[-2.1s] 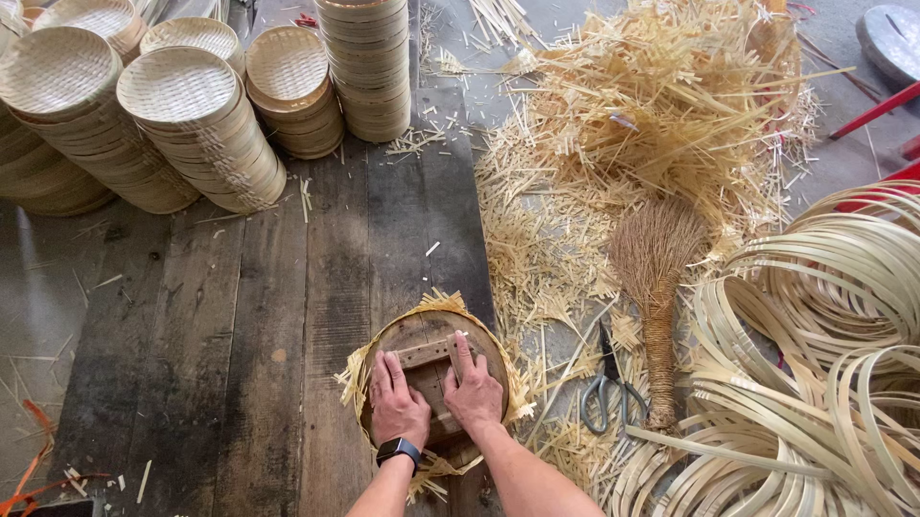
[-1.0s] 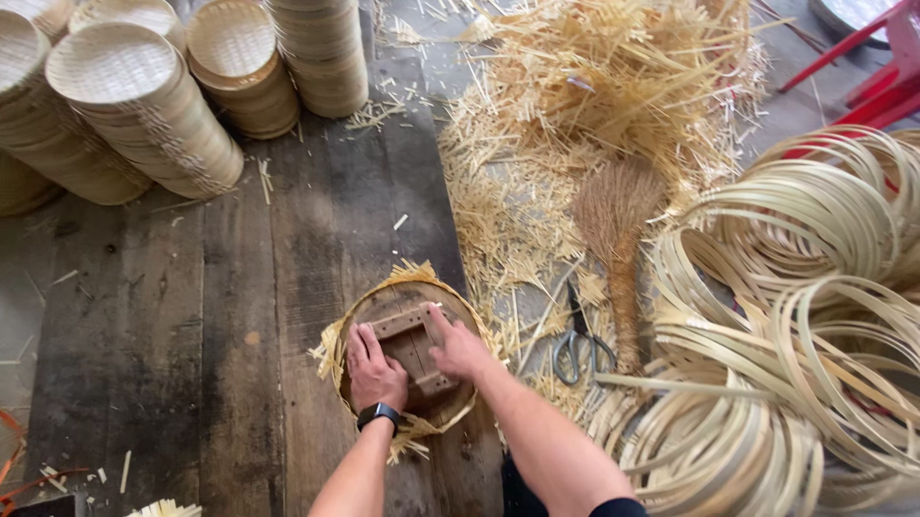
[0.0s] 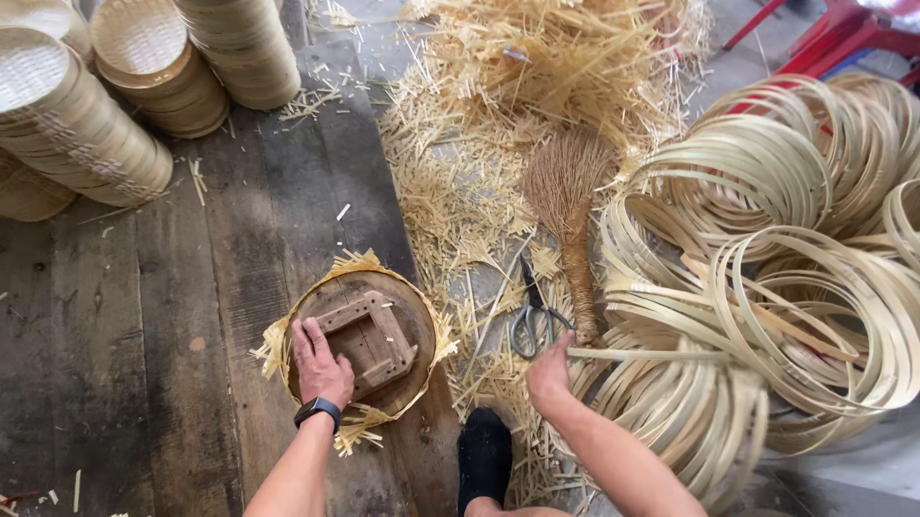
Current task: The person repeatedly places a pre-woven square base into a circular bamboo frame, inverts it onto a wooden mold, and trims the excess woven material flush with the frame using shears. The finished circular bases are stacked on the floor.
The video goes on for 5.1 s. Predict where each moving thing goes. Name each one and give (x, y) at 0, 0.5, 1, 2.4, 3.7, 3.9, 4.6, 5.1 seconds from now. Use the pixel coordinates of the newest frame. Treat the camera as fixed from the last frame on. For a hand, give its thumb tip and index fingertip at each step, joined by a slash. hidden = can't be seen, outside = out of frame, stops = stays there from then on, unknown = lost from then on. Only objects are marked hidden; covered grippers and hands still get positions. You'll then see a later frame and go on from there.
round wooden mold with handle frame: (361, 345) (361, 340) (373, 343) (380, 355) (383, 365) (377, 368) (385, 374) (374, 375)
round woven bamboo tray: (361, 349) (361, 343) (373, 346) (381, 359) (384, 368) (377, 371) (386, 375) (374, 377)
metal shears: (536, 306) (533, 301) (498, 340) (455, 303) (450, 306) stops
left hand: (340, 355)/(306, 318) (387, 333)/(342, 307) (419, 345)/(378, 304) (407, 397)/(411, 337) (424, 391)/(395, 338) (418, 399)/(391, 342) (406, 423)/(406, 358) (416, 335)/(349, 327)
right hand: (548, 392)/(551, 368) (527, 334)/(554, 318) (495, 359)/(512, 361) (469, 315)/(480, 301) (469, 310)/(479, 301) (474, 313)/(479, 303) (464, 318)/(477, 300) (463, 329)/(476, 311)

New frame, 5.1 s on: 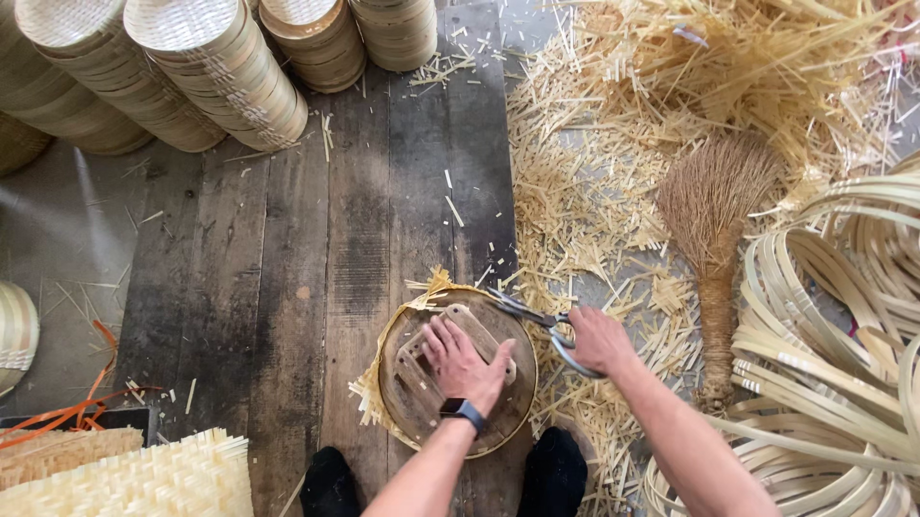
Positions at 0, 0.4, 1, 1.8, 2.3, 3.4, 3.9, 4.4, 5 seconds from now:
metal shears: (549, 325) (553, 329) (538, 316) (545, 322) (541, 323) (551, 324) (530, 320) (609, 290) (600, 291)
left hand: (509, 343)/(443, 315) (506, 374)/(462, 318) (508, 404)/(492, 333) (526, 366)/(470, 337) (516, 401)/(484, 347) (452, 437)/(483, 378) (441, 438)/(482, 389) (461, 338)/(464, 343) (479, 293)/(474, 293)
right hand: (557, 347)/(576, 330) (571, 336)/(577, 327) (547, 327)/(568, 316) (555, 339)/(574, 320) (543, 327)/(573, 316) (576, 325)/(584, 323) (560, 317)/(558, 313) (605, 327)/(634, 310) (522, 348)/(531, 353)

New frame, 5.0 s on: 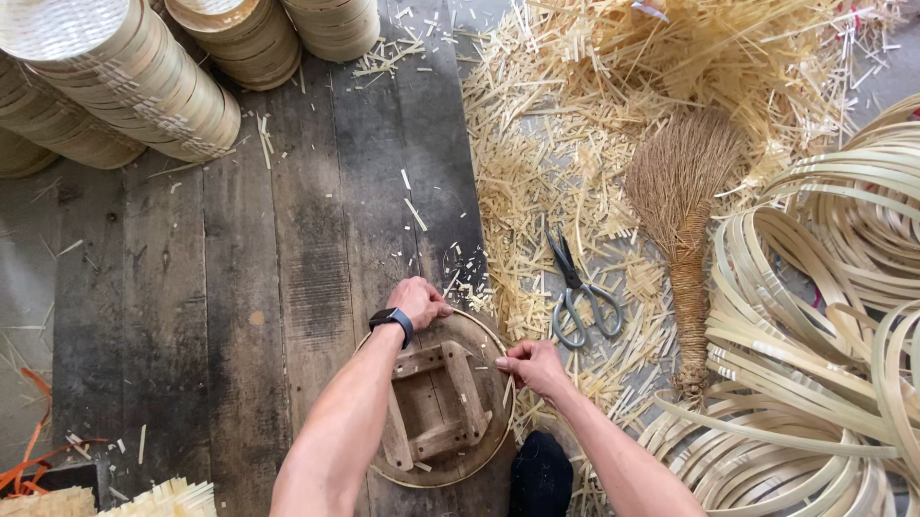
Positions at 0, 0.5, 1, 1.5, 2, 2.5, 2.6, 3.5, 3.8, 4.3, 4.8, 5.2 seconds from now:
round wooden mold with handle frame: (434, 401) (431, 401) (439, 395) (432, 372) (421, 398) (508, 415) (529, 424) (440, 390) (439, 401) (406, 400) stops
round woven bamboo tray: (434, 401) (431, 402) (438, 397) (432, 373) (409, 384) (379, 337) (379, 328) (169, 275) (132, 295) (142, 272) stops
square woven bamboo mat: (161, 501) (161, 501) (161, 501) (161, 501) (161, 501) (161, 501) (161, 501) (161, 501) (161, 501) (161, 501) outside outside
left hand: (448, 308)/(444, 307) (368, 357)/(361, 354) (368, 412)/(368, 428) (403, 440)/(404, 448) (379, 422)/(359, 412) (292, 359)/(299, 348) (286, 328)/(289, 326) (227, 332)/(234, 324) (200, 367)/(183, 347) outside outside outside
right hand: (498, 361)/(508, 364) (529, 374)/(532, 368) (514, 408)/(523, 390) (507, 399)/(509, 400) (414, 385)/(421, 361) (568, 395)/(539, 374) (599, 410)/(567, 382) (537, 375)/(515, 368) (522, 376)/(504, 373) (480, 422)/(478, 446) (493, 424)/(498, 446) (490, 434)/(496, 453)

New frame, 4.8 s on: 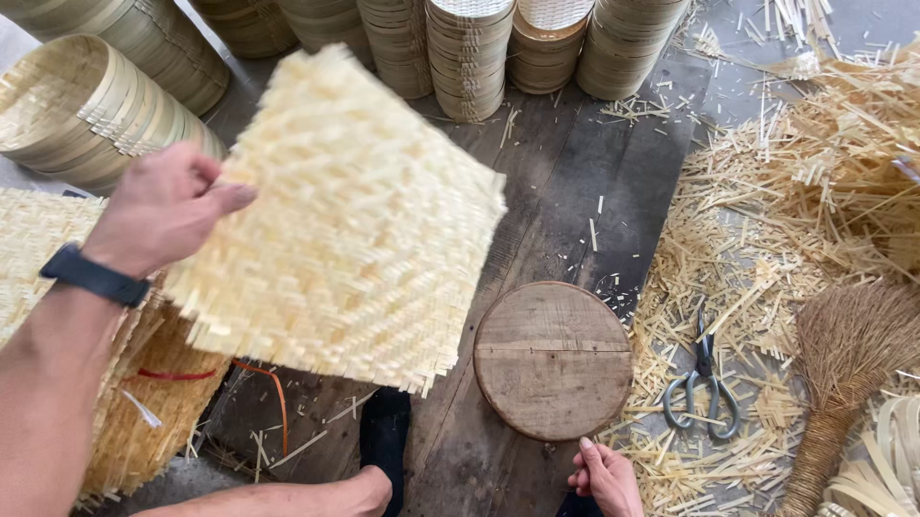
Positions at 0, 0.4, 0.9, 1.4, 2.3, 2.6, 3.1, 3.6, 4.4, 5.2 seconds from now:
square woven bamboo mat: (345, 230) (250, 351) (127, 371) (87, 405) (478, 232) (566, 354) (567, 356) (610, 358) (562, 351) (566, 366)
square woven bamboo mat: hidden hidden (243, 249) (173, 306) (210, 357) stops
left hand: (247, 190)/(220, 184) (195, 338)/(170, 341) (199, 325)/(179, 325) (176, 323)/(158, 319) (416, 235)/(413, 223) (489, 306)/(485, 304) (493, 334)/(483, 330) (549, 386)/(546, 386) (488, 331)/(478, 326) (492, 306)/(452, 276)
right hand: (586, 440)/(579, 462) (580, 445)/(575, 465) (598, 440)/(591, 457) (601, 446)/(592, 462) (643, 414)/(638, 362) (641, 387)/(649, 385) (627, 368)/(679, 356) (554, 384)/(571, 348) (558, 385)/(576, 347) outside

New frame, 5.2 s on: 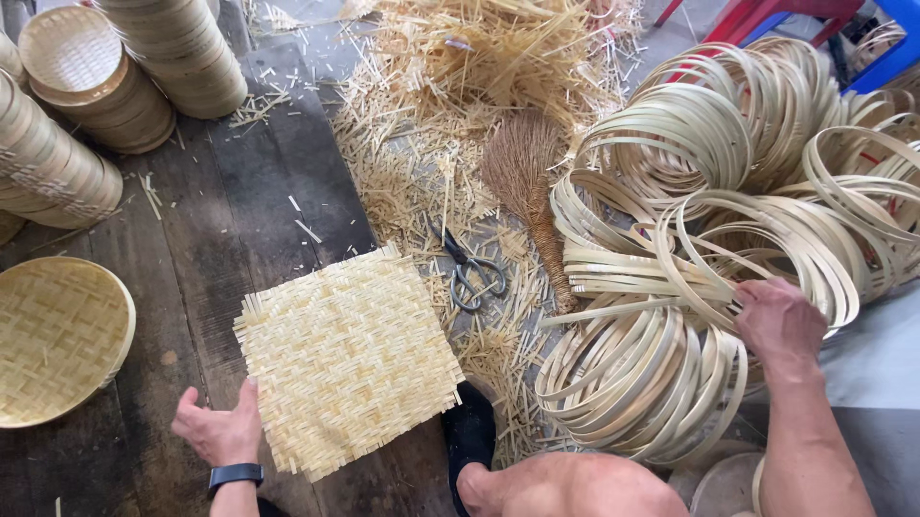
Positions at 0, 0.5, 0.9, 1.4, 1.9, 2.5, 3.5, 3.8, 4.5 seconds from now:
thin bamboo hoop: hidden (453, 329) (391, 450) outside (416, 462) (305, 336) (283, 337) (325, 347) (346, 353)
left hand: (251, 382)/(187, 392) (409, 372)/(389, 322) (267, 404)/(284, 375) (239, 377)/(321, 429) (287, 370)/(333, 414) (134, 370)/(170, 390) (142, 402)/(165, 408) (209, 388)/(217, 375) (268, 387)/(261, 388)
right hand: (744, 294)/(742, 291) (512, 322)/(499, 315) (348, 340)/(342, 319) (300, 435)/(293, 422) (302, 411)/(301, 374) (430, 262)/(414, 240) (405, 297)/(397, 262) (408, 312)/(410, 284) (415, 320)/(420, 306)

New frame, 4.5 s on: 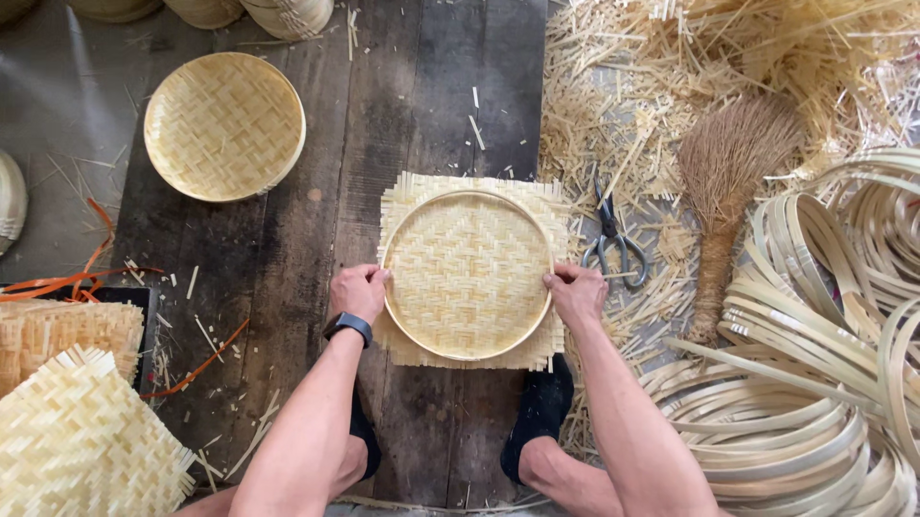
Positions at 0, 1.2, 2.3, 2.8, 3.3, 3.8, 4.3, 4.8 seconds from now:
square woven bamboo mat: (471, 271) (471, 271) (468, 277) (465, 280) (471, 283) (470, 283) (459, 286) (470, 273)
left hand: (386, 272)/(380, 269) (392, 274)/(379, 269) (463, 185)/(457, 195) (463, 186)/(447, 204) (443, 182)/(428, 165) (396, 236)/(400, 260) (385, 241)/(385, 256) (376, 276)/(371, 282)
right hand: (547, 276)/(557, 264) (538, 275)/(554, 253) (482, 189)/(479, 198) (530, 204)/(524, 235) (441, 168)/(441, 188) (414, 201)/(452, 212) (468, 176)/(469, 179) (661, 281)/(661, 305)

